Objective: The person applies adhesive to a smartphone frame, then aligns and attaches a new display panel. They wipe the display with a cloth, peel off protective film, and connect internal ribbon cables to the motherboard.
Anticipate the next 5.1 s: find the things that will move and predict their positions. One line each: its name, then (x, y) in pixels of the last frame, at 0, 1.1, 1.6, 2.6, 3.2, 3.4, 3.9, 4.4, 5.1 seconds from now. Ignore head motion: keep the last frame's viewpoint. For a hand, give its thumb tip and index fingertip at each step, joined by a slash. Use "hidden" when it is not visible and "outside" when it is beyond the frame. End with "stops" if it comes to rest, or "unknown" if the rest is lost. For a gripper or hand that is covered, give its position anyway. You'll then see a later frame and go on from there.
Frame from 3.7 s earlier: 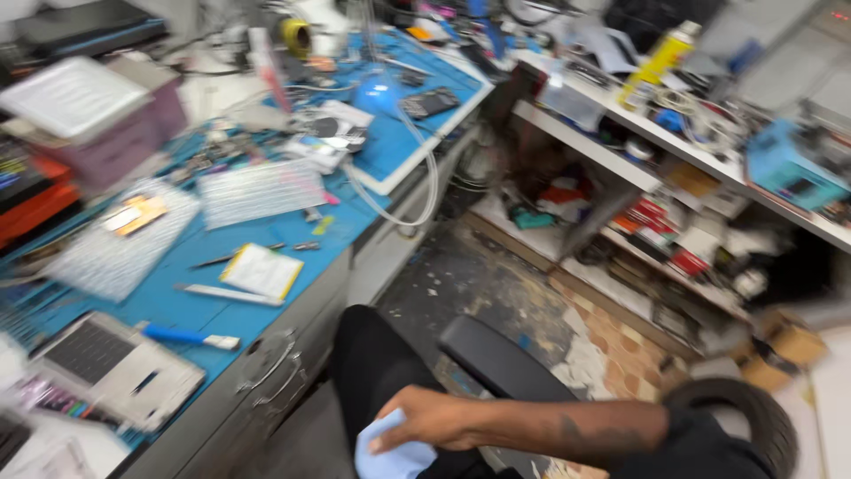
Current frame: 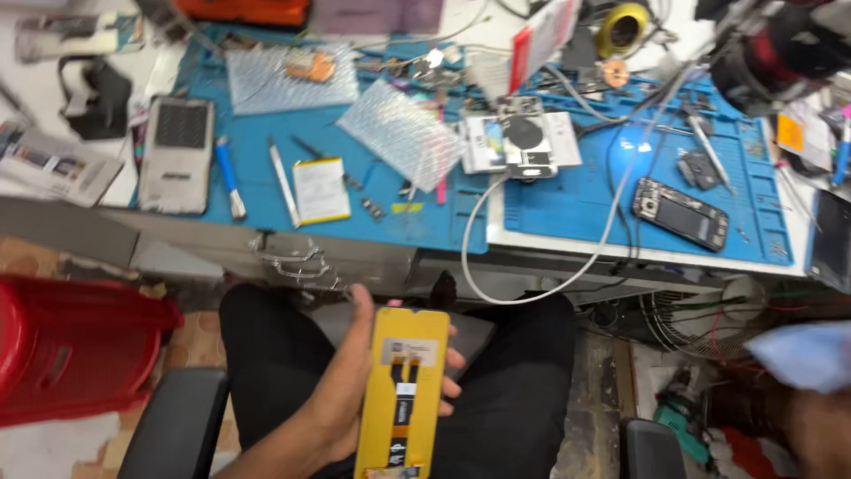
light blue cloth: (804, 357) (433, 374) (438, 373) (499, 262) (419, 54) (394, 53) stops
yellow-backed display panel: (403, 395) (363, 466) (369, 464) (353, 431) (180, 233) (129, 210) outside outside (136, 239)
left hand: (352, 290)/(448, 335) (339, 352)/(437, 397) (339, 347)/(440, 392) (312, 330)/(426, 371) (108, 180)/(232, 196) (46, 154)/(186, 183) outside/(5, 176) outside (91, 161)/(71, 143)
right hand: (787, 325)/(805, 324) (431, 398)/(427, 383) (432, 403)/(428, 388) (477, 266)/(486, 261) (392, 30)/(405, 18) (399, 6)/(418, 30) (175, 249)/(174, 258) (2, 303)/outside (163, 271)/(125, 221)

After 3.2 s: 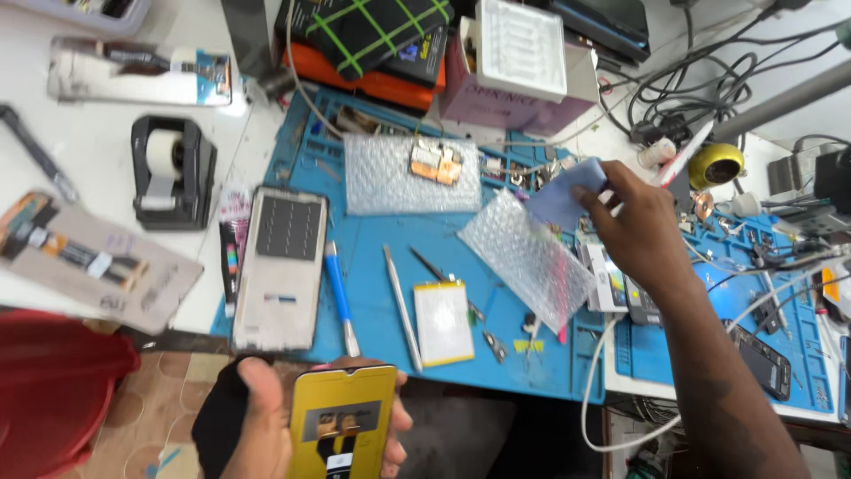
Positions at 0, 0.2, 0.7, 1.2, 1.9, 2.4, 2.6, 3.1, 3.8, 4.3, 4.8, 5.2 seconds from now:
light blue cloth: (565, 194) (529, 180) stops
yellow-backed display panel: (342, 446) (276, 414) outside outside outside outside outside outside outside hidden hidden hidden
silver smartphone frame: (282, 269) (282, 269) (282, 269) (282, 269) (282, 269) (287, 263) (287, 268) (265, 286) outside outside outside outside
left hand: (243, 362)/(389, 377) (163, 328)/(333, 358) outside/(152, 418) outside (219, 332)/(168, 281) (262, 327)/(171, 262) (271, 331)/(252, 307) (202, 346)/(237, 321) outside unknown
right hand: (580, 195)/(591, 181) (592, 170)/(592, 189) outside outside outside outside outside outside unknown

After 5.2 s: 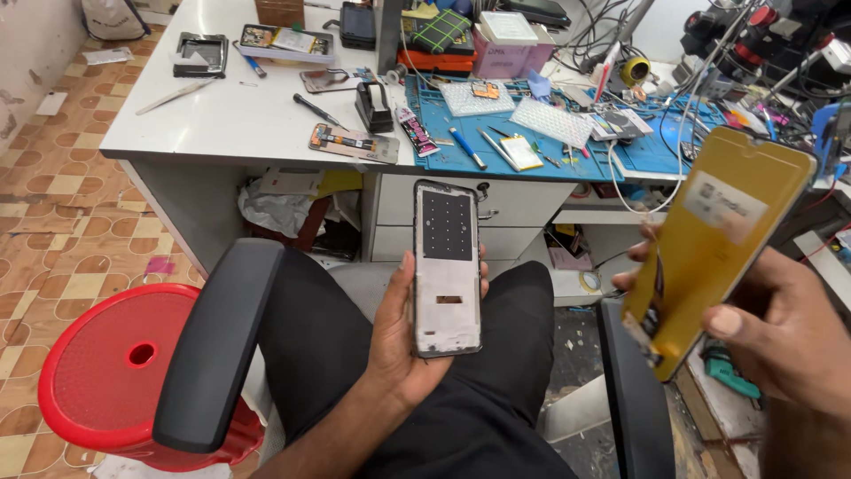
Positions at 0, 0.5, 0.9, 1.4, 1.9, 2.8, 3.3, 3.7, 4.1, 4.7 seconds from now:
yellow-backed display panel: (711, 253) (558, 237) (519, 212) (487, 196) (461, 203) (455, 218) (450, 219) (447, 217) (441, 218) (438, 215)
silver smartphone frame: (447, 269) (432, 250) (420, 220) (429, 229) (425, 236) (413, 238) (404, 240) (403, 240) (397, 243) (395, 241)
left hand: (403, 255)/(460, 239) (419, 247)/(423, 214) (407, 209)/(409, 184) (422, 229)/(403, 187) (435, 251)/(404, 193) (437, 262)/(404, 201) (438, 266)/(400, 207) stops
right hand: (702, 308)/(665, 232) (564, 286)/(545, 227) (526, 251)/(514, 211) (491, 243)/(481, 192) (478, 261)/(465, 191) (477, 281)/(464, 198) (470, 283)/(459, 202) (467, 281)/(454, 201) (463, 279)/(448, 199) (464, 276)/(448, 194)

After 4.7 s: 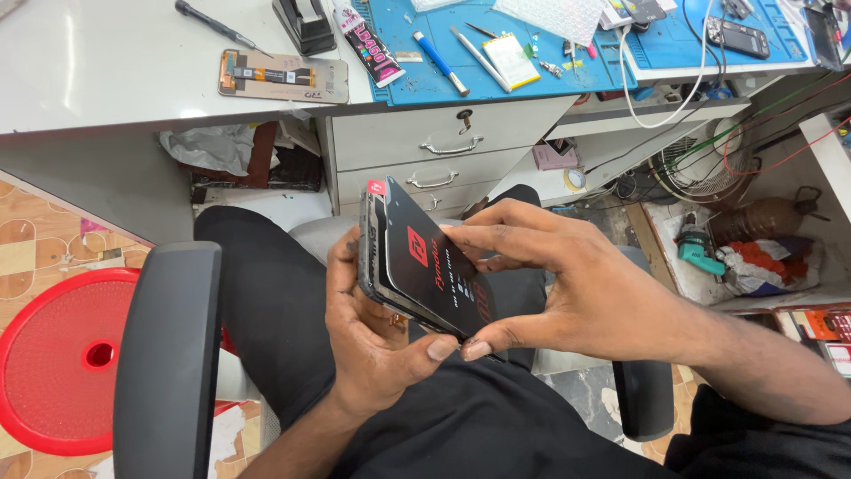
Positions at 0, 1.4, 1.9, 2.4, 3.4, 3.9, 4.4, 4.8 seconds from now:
yellow-backed display panel: (432, 263) (521, 259) (478, 276) (407, 251) (405, 277) (418, 333) (453, 385) (460, 390)
silver smartphone frame: (375, 266) (497, 270) (465, 284) (394, 258) (396, 283) (418, 333) (447, 379) (455, 384)
left hand: (444, 338)/(377, 228) (504, 325)/(434, 244) (494, 330)/(414, 249) (383, 258)/(388, 193) (345, 275)/(413, 208) (363, 341)/(463, 275) (393, 392)/(476, 349) (408, 400)/(472, 352)
right hand: (478, 356)/(442, 225) (503, 294)/(485, 237) (490, 336)/(452, 254) (451, 373)/(433, 246) (442, 328)/(436, 308) (468, 388)/(487, 317) (483, 366)/(472, 335) (477, 372)/(472, 348)

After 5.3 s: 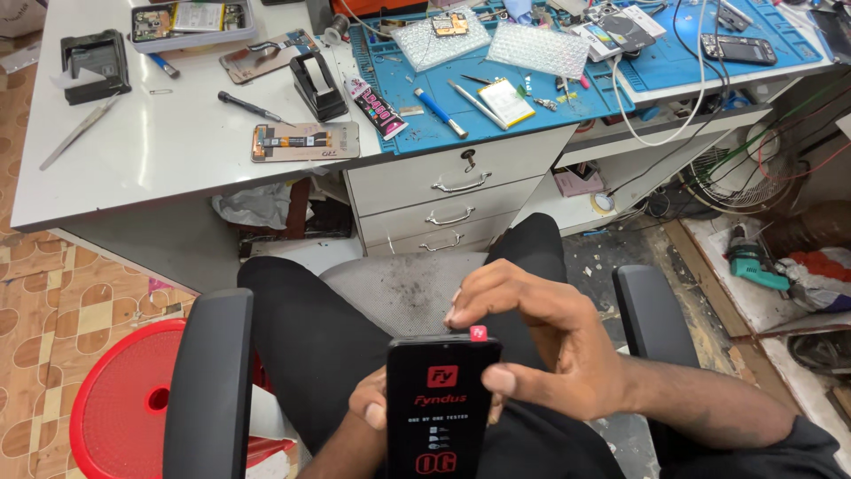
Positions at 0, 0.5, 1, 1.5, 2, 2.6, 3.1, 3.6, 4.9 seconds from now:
yellow-backed display panel: (440, 415) (433, 406) (410, 387) (416, 344) (421, 334) (420, 332) (408, 351) (423, 371) (456, 264)
silver smartphone frame: (440, 415) (433, 406) (410, 387) (416, 344) (421, 334) (420, 332) (408, 351) (423, 371) (460, 260)
left hand: (376, 416)/(483, 365) (367, 410)/(475, 354) (341, 378)/(459, 340) (341, 335)/(441, 268) (360, 327)/(439, 257) (357, 331)/(440, 253) (347, 367)/(428, 268) (368, 393)/(450, 296) (376, 257)/(394, 232)
right hand: (488, 382)/(459, 326) (478, 359)/(463, 330) (486, 310)/(480, 290) (488, 463)/(466, 384) (471, 423)/(451, 389) (472, 411)/(451, 395) (459, 470)/(459, 376) (473, 478)/(456, 385) (485, 259)/(484, 230)

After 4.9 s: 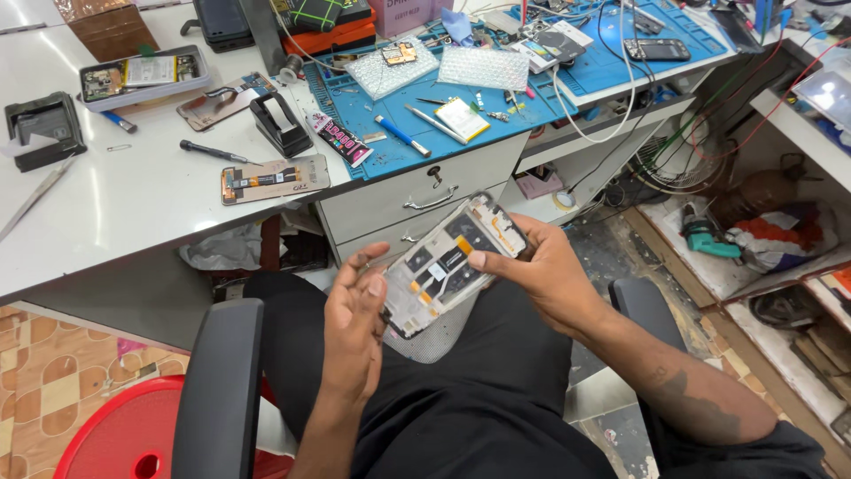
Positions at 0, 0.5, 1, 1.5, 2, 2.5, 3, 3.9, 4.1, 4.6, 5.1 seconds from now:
yellow-backed display panel: (449, 269) (422, 252) (425, 240) (414, 219) (420, 202) hidden hidden (363, 207) (357, 207) (433, 114) (474, 90)
silver smartphone frame: (452, 265) (421, 252) (425, 240) (414, 218) (420, 200) (383, 245) (341, 243) (363, 207) (357, 207) (433, 114) (474, 90)
white battery with yellow edges: (461, 120) (461, 120) (461, 120) (461, 120) (465, 81) (483, 74) (520, 22) stops
bubble wrap pouch: (483, 68) (483, 68) (483, 68) (483, 68) (483, 68) (539, 29) (550, 22) stops
silver craft knife: (436, 125) (436, 125) (436, 125) (436, 125) (436, 125) (436, 125) (414, 129) (404, 138) (407, 127) stops
blue-handled brush: (402, 136) (402, 136) (402, 136) (402, 136) (402, 136) (402, 136) (390, 105) (394, 45) (395, 8) stops
black tweezers: (432, 101) (432, 101) (432, 101) (432, 101) (432, 101) (476, 51) (502, 55) stops
left hand: (373, 273)/(385, 248) (350, 249)/(380, 225) (422, 222)/(425, 212) (421, 210)/(417, 205) (421, 191)/(421, 183) (427, 233)/(413, 228) (387, 237)/(368, 234) (366, 191)/(351, 188) (361, 190)/(345, 191) (433, 93)/(422, 102) (465, 93)/(447, 107)
right hand: (476, 260)/(470, 234) (455, 267)/(447, 253) (491, 217)/(485, 238) (471, 93)/(481, 84) (426, 111)/(422, 103) (475, 91)/(464, 67) (419, 123)/(408, 83) (416, 166)/(403, 110) (438, 143)/(426, 92) (468, 106)/(453, 116) (495, 89)/(485, 97)

